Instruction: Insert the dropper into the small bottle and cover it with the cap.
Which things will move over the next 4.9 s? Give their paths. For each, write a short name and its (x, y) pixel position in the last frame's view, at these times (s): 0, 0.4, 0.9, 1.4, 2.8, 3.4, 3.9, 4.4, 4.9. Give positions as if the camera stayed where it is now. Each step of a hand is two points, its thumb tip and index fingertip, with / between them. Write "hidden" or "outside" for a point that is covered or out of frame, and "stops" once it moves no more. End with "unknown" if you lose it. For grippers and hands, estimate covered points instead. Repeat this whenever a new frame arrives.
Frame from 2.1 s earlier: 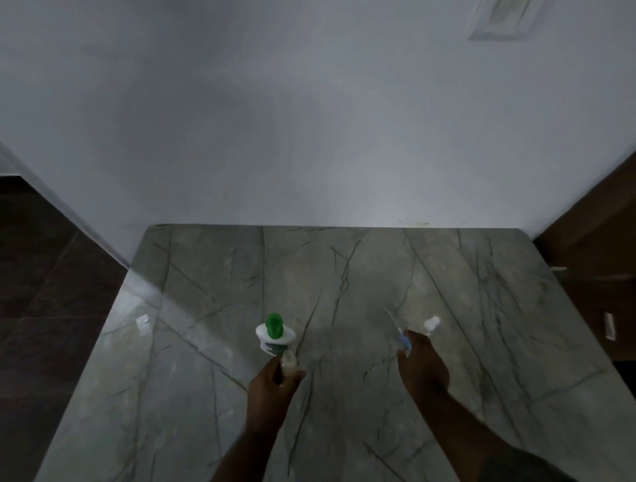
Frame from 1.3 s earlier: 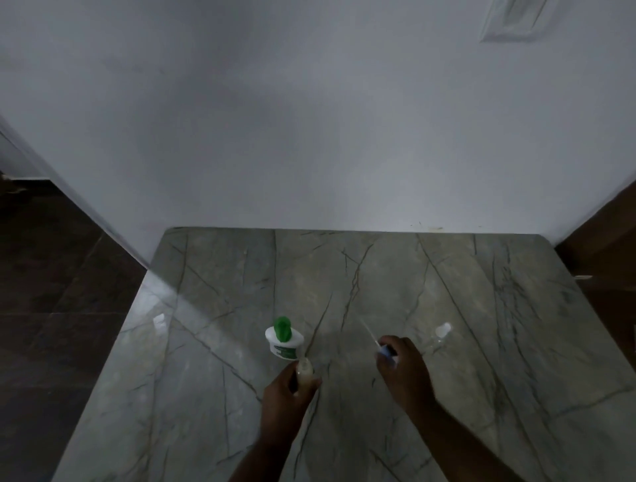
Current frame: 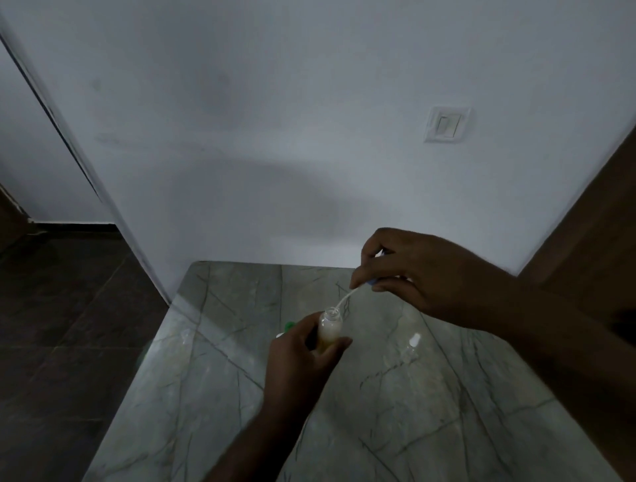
small bottle of yellowish liquid: (330, 329) (338, 334) (336, 336) (336, 334) (342, 335) (347, 345) stops
blue spray cap with tube: (374, 279) (345, 308) (345, 310) (344, 304) (352, 320) (350, 336) stops
small clear bottle: (409, 353) (409, 353) (409, 353) (409, 353) (409, 353) (409, 353) (409, 353) (412, 348) (361, 384)
white spray cap with tube: (414, 341) (414, 341) (414, 341) (414, 341) (414, 341) (414, 341) (414, 341) (415, 338) (368, 365)
left hand: (352, 340)/(337, 317) (361, 343)/(348, 327) (358, 342)/(346, 332) (362, 340)/(350, 324) (359, 338)/(327, 304) (324, 406)/(315, 385) (332, 395)/(323, 377) (368, 389)/(360, 373) (374, 382)/(368, 376)
right hand: (371, 283)/(353, 285) (345, 318)/(326, 307) (348, 326)/(324, 315) (331, 323)/(331, 301) (340, 335)/(344, 324) (346, 343)/(351, 338) (361, 346)/(371, 335) (403, 340)/(411, 337) (358, 367)/(369, 371)

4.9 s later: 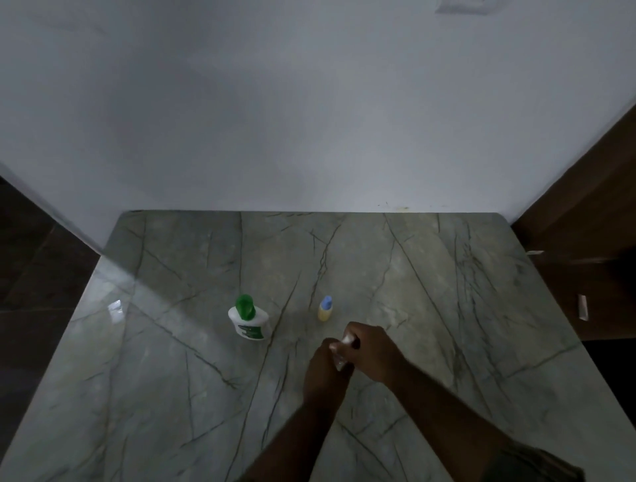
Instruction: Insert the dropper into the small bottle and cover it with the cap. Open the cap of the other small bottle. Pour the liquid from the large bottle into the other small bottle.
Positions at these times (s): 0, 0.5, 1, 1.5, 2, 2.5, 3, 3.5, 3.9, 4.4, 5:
small clear bottle: (340, 359) (325, 360) (316, 365) (312, 363) (299, 371) (290, 368) (288, 365) (259, 360) (246, 339) (248, 340) (248, 334)
white spray cap with tube: (348, 340) (329, 340) (320, 346) (348, 323) (357, 342) (323, 335) (321, 327) (279, 323) (259, 300) (259, 303) hidden
left hand: (355, 361)/(347, 353) (336, 362)/(334, 352) (325, 366)/(323, 356) (323, 368)/(318, 358) (306, 378)/(301, 361) (297, 374)/(293, 360) (291, 366)/(292, 359) (268, 365)/(260, 347) (254, 342)/(244, 326) (258, 342)/(252, 330) (259, 332)/(249, 322)
right hand: (334, 345)/(349, 349) (317, 345)/(324, 343) (314, 351)/(308, 347) (337, 329)/(340, 325) (355, 341)/(358, 341) (322, 336)/(329, 334) (315, 329)/(331, 318) (264, 323)/(267, 309) (240, 310)/(239, 294) (238, 315)/(241, 299) (239, 308)/(241, 300)

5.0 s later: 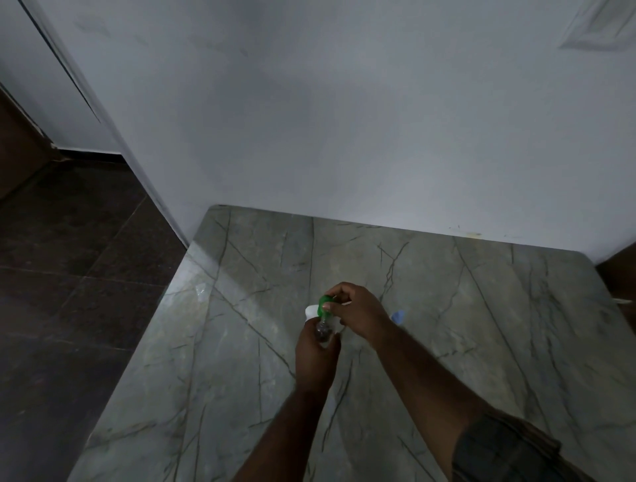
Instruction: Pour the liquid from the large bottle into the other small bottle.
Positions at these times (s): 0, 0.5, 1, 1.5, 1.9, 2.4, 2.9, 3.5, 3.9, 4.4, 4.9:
left hand: (337, 333)/(332, 321) (342, 337)/(322, 329) stops

